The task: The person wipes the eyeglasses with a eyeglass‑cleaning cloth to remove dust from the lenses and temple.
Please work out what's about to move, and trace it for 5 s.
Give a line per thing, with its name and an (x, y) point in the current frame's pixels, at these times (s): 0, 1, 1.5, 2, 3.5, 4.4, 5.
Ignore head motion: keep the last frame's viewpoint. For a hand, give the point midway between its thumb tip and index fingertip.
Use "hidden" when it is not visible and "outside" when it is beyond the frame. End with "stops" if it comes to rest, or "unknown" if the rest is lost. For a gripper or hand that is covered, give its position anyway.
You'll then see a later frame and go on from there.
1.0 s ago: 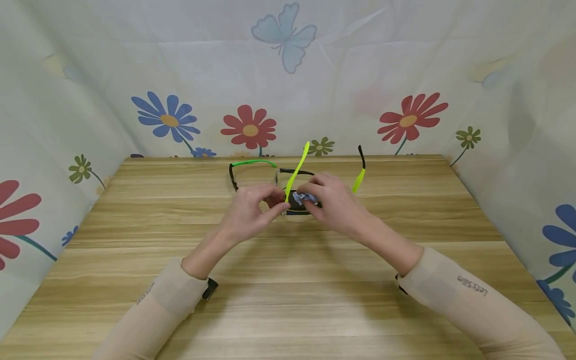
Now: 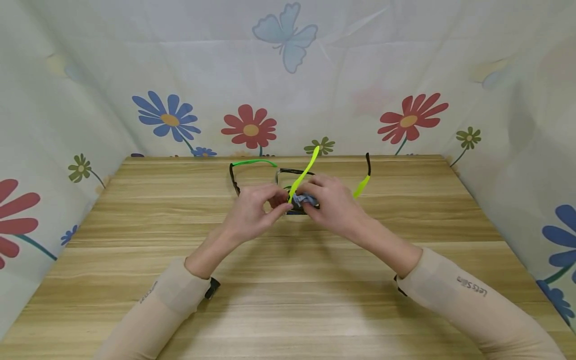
sunglasses with neon yellow arms: (316, 201) (314, 197) (306, 190) (304, 195) (302, 200) (296, 196) (293, 195)
small light blue cleaning cloth: (305, 200) (311, 194) (322, 189) (323, 192) (318, 200) (321, 192) (328, 189)
left hand: (296, 204) (294, 203) (287, 197) (286, 197) (286, 198) (280, 191) (275, 191)
right hand: (302, 198) (310, 193) (324, 189) (326, 193) (320, 200) (324, 192) (332, 195)

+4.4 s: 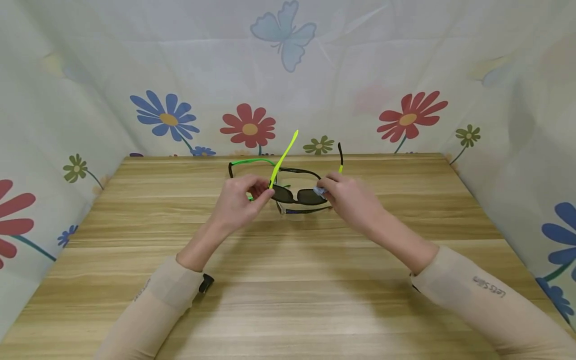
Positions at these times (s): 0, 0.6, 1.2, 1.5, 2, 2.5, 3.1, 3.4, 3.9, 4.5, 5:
sunglasses with neon yellow arms: (295, 195) (293, 194) (290, 203) (286, 204) (284, 205) (284, 203) (281, 207) (281, 209) stops
small light blue cleaning cloth: (320, 191) (328, 187) (331, 193) (327, 199) (314, 214) (313, 222) (311, 229) (312, 234) (310, 240) (311, 236) (314, 234)
left hand: (279, 190) (274, 190) (271, 188) (269, 184) (270, 177) (289, 202) (288, 212) (287, 214) (287, 218) stops
right hand: (324, 191) (331, 194) (330, 201) (327, 205) (322, 212) (321, 217) (317, 227) (314, 232) (312, 239) (314, 237) (318, 235)

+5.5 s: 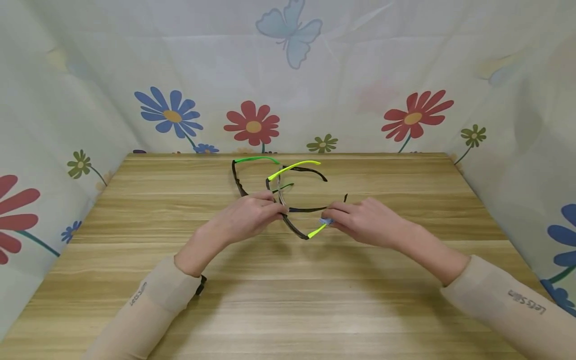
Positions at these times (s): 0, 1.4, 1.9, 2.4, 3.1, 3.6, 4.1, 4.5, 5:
sunglasses with neon yellow arms: (280, 210) (277, 210) (280, 210) (279, 209) (276, 212) (283, 216) (291, 223) (298, 228) (299, 228)
small light blue cleaning cloth: (327, 221) (307, 233) (307, 232) (317, 227) (349, 205) (343, 190) (321, 186) (310, 189) (308, 190)
left hand: (290, 216) (285, 214) (286, 213) (286, 212) (283, 213) (288, 218) (296, 224) (301, 228) (303, 227)
right hand: (331, 222) (309, 235) (310, 234) (321, 228) (351, 208) (340, 193) (322, 190) (312, 191) (309, 192)

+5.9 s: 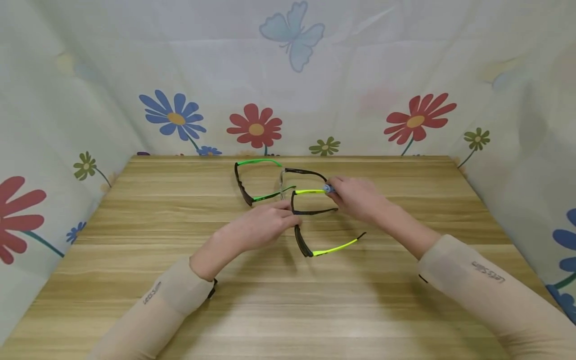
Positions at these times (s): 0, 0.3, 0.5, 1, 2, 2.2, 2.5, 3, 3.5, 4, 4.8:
sunglasses with neon yellow arms: (296, 224) (294, 221) (294, 220) (298, 224) (305, 227) (304, 227) (302, 227) (293, 221) (290, 216) (289, 213) (296, 207)
small light blue cleaning cloth: (328, 188) (339, 190) (345, 186) (326, 182) (308, 189) (313, 188) (322, 188) (350, 194) (338, 207) (321, 234) (321, 231)
left hand: (301, 223) (298, 220) (298, 220) (302, 223) (304, 225) (304, 224) (302, 224) (297, 219) (294, 216) (292, 214) (298, 208)
right hand: (332, 193) (343, 193) (347, 191) (328, 185) (311, 191) (317, 190) (327, 191) (352, 198) (336, 211) (324, 236) (325, 231)

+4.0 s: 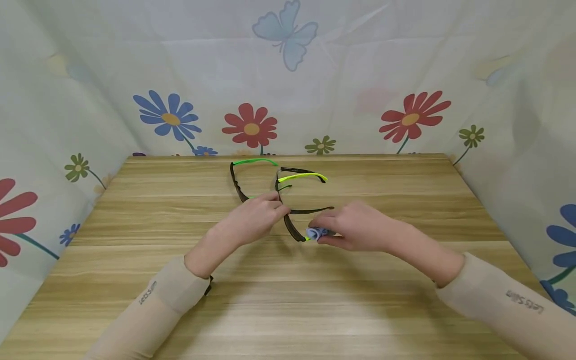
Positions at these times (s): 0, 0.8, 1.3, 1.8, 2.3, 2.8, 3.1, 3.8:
sunglasses with neon yellow arms: (284, 212) (292, 206) (315, 185) (331, 177) stops
small light blue cleaning cloth: (317, 233) (317, 230) (336, 207) (348, 195) (343, 192) (346, 190) (356, 192) (362, 229)
left hand: (287, 213) (294, 207) (296, 205) (292, 208) (290, 212) (287, 215) (284, 215) (268, 209)
right hand: (320, 235) (321, 230) (338, 210) (349, 198) (346, 195) (348, 192) (355, 192) (365, 231)

